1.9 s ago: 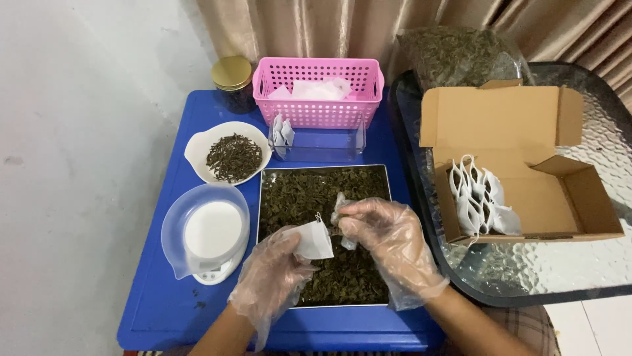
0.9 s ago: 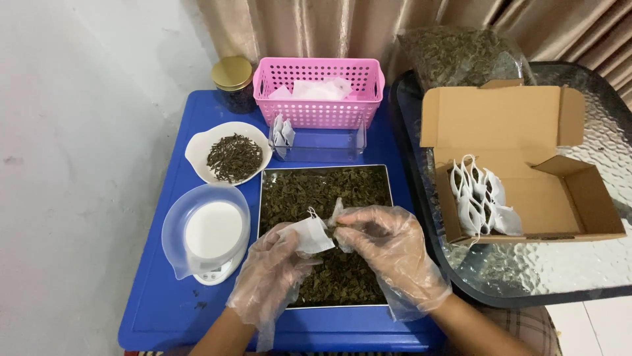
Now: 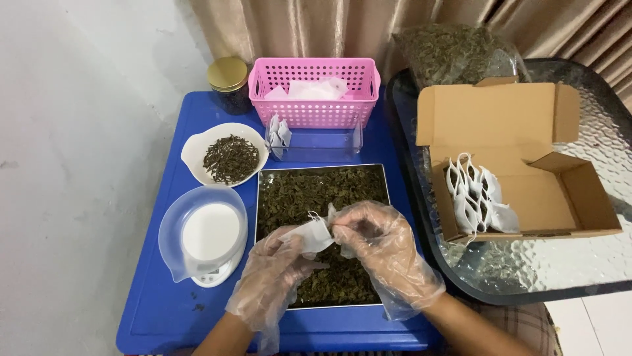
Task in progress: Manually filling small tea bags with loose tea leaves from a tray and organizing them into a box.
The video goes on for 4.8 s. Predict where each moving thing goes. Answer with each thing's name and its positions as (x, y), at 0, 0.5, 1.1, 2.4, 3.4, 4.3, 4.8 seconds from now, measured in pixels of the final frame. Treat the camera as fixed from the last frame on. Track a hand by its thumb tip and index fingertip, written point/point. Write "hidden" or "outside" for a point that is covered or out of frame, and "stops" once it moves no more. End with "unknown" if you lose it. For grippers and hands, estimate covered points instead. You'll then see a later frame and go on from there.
left hand: (300, 240)/(308, 229) (305, 242)/(310, 229) (322, 257)/(311, 230) (324, 255)/(316, 237) (303, 238)/(315, 227) (303, 242)/(311, 238) (323, 255)/(317, 232)
right hand: (335, 230)/(333, 230) (348, 236)/(329, 225) (361, 221)/(342, 222) (332, 248)/(323, 245) (329, 241)/(330, 230) (415, 263)/(338, 237) (340, 237)/(333, 239)

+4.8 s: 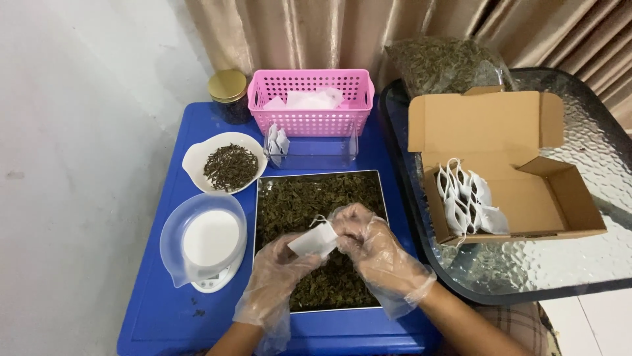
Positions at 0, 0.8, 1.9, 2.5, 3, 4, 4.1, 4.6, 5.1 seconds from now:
white drawstring tea bag: (314, 241) (308, 245) (306, 244) (299, 236) (298, 235) (313, 244) (312, 243) (307, 242) (303, 238)
left hand: (321, 259)/(314, 238) (316, 253)/(320, 258) (295, 241)/(305, 235) (285, 234)/(291, 231) (284, 234)/(291, 229) (299, 243)/(309, 239) (296, 243)/(306, 237) (302, 242)/(313, 235) (303, 244)/(309, 231)
right hand: (336, 241)/(330, 243) (317, 259)/(318, 249) (329, 245)/(318, 242) (350, 265)/(348, 269) (331, 244)/(328, 239) (338, 233)/(337, 221) (335, 232)/(338, 221) (328, 240)/(330, 230) (326, 243)/(322, 233)

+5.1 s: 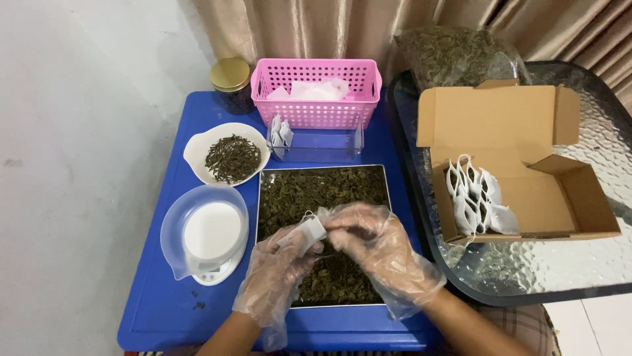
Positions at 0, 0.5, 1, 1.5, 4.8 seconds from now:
white drawstring tea bag: (306, 233) (309, 235) (309, 236) (313, 242) (270, 232)
left hand: (306, 239)/(311, 226) (314, 244)/(321, 230) (322, 249)/(319, 234) (326, 257)/(324, 238) (274, 228)/(275, 225)
right hand: (330, 239)/(326, 229) (322, 251)/(319, 234) (335, 230)/(327, 227) (335, 227)/(331, 228) (282, 154)/(261, 148)

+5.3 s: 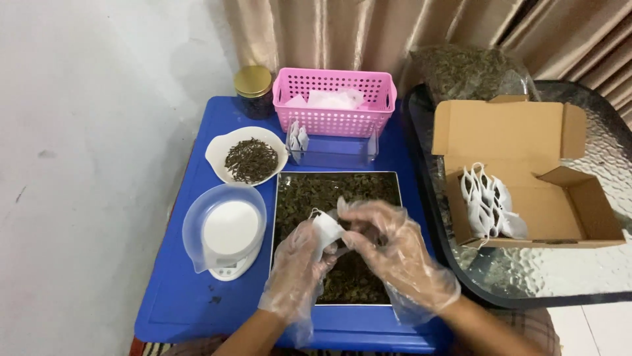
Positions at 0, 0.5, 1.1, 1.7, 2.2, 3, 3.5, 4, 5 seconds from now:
white drawstring tea bag: (326, 230) (336, 240) (342, 245) (344, 232) (341, 237) (337, 242) (342, 243) (339, 242) (333, 236)
left hand: (318, 235)/(325, 221) (333, 243)/(335, 230) (339, 246)/(348, 238) (341, 253)/(333, 234) (343, 253)/(335, 240) (342, 254)/(337, 244) (352, 250)/(344, 254) (345, 253)/(340, 245) (339, 246)/(340, 241)
right hand: (351, 242)/(344, 215) (349, 245)/(352, 239) (345, 259)/(352, 251) (356, 244)/(352, 232) (355, 243)/(352, 240) (346, 245)/(356, 245) (350, 242)/(351, 245) (349, 241)/(359, 247) (350, 245)/(351, 236)

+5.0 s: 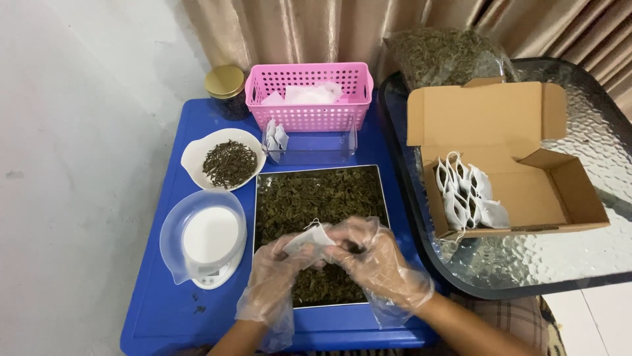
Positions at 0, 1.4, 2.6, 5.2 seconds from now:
white drawstring tea bag: (309, 240) (285, 224) (282, 224) (287, 225)
left hand: (317, 250)/(319, 244) (270, 226)/(274, 228) (266, 225)/(275, 220) (274, 228)/(279, 220)
right hand: (325, 250)/(325, 240) (350, 220)/(343, 216) (333, 233)/(337, 238) (348, 232)/(331, 237)

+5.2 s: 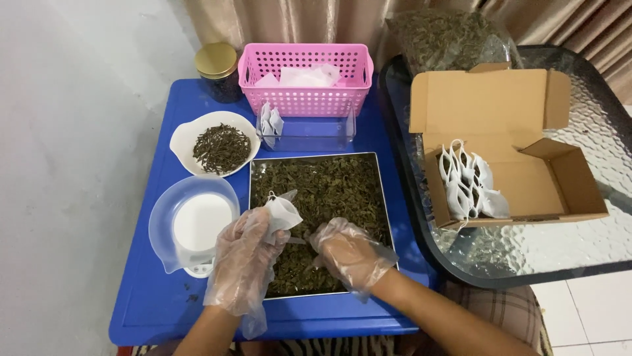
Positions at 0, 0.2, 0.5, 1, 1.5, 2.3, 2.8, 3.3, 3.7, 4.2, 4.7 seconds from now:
white drawstring tea bag: (281, 215) (281, 216) (290, 219) (296, 222) (313, 233) (318, 238) (318, 239) (312, 233) (310, 232) (313, 231) (314, 237)
left hand: (267, 217)/(273, 210) (268, 218)/(274, 209) (274, 221)/(280, 211) (284, 222)/(287, 217) (306, 234)/(310, 229) (311, 237)/(319, 232) (315, 240)/(318, 235) (308, 236)/(312, 231) (308, 235)/(312, 229) (321, 243)/(320, 232) (325, 252)/(317, 231)
right hand: (342, 221)/(325, 226) (330, 251)/(334, 249) (324, 232)/(325, 227) (336, 215)/(333, 209) (332, 229)/(327, 216) (333, 234)/(335, 222) (335, 230)/(335, 224) (336, 235)/(331, 222) (329, 242)/(329, 221) (335, 231)/(336, 219) (337, 230)/(331, 233)

